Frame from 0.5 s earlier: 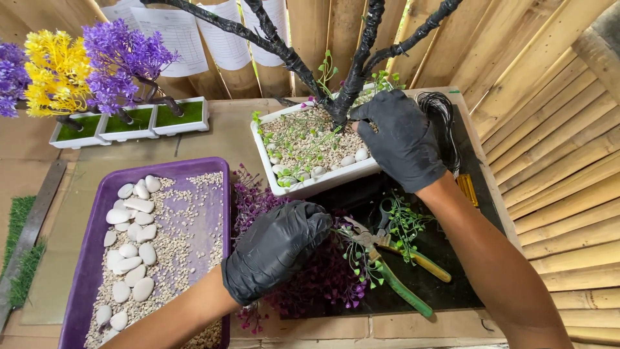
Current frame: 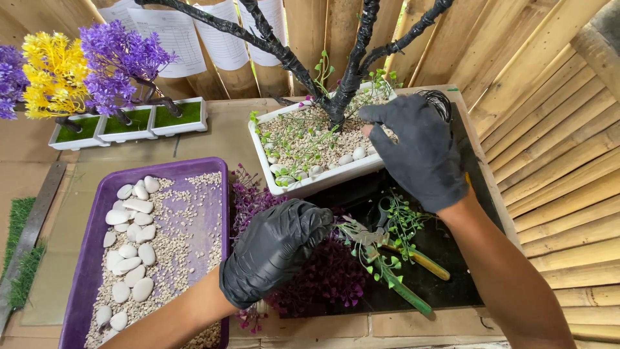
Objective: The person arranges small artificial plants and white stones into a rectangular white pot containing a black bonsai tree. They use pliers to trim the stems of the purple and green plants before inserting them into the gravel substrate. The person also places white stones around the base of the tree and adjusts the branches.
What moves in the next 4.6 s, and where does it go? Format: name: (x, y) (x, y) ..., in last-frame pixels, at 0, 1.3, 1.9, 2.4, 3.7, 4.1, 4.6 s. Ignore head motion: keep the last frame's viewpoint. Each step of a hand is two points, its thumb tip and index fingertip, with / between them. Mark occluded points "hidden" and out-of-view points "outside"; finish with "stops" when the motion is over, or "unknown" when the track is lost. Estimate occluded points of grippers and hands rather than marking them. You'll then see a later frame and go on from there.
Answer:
small green artificial plant sprig: (370, 252) (333, 131) (328, 137) (326, 136) (321, 134) (323, 135) (367, 111)
left hand: (313, 218)/(325, 219) (305, 94)/(291, 88) (312, 78)/(305, 73) (315, 79)/(309, 78) (308, 69)/(313, 89) (311, 70)/(313, 82) (292, 91)/(290, 98)
right hand: (366, 132)/(363, 114) (361, 115)/(363, 111) (359, 116)/(360, 110) (358, 114)/(360, 108) (346, 113)/(360, 117) (361, 120)/(367, 101) (398, 120)/(392, 104)

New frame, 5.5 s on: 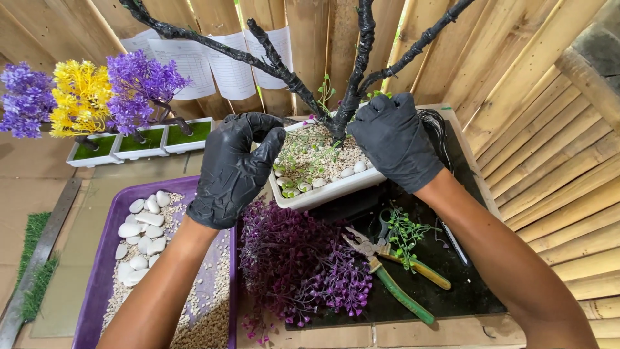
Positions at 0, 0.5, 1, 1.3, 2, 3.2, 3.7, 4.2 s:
small green artificial plant sprig: hidden hidden (398, 148) (374, 134) (361, 125) hidden (371, 126) (371, 126)
left hand: (284, 128)/(284, 124) (281, 132)/(280, 128) (274, 137)/(275, 138) (291, 139)/(288, 136) (279, 148)/(277, 145) (269, 151)/(266, 147) (267, 151)/(265, 149) (251, 162)/(253, 158)
right hand: (353, 129)/(362, 132) (359, 137)/(365, 131) (415, 133)/(411, 109) (394, 144)/(397, 121) (372, 128)/(378, 114) (360, 136)/(360, 127) (405, 127)/(405, 111) (404, 127)/(397, 123)

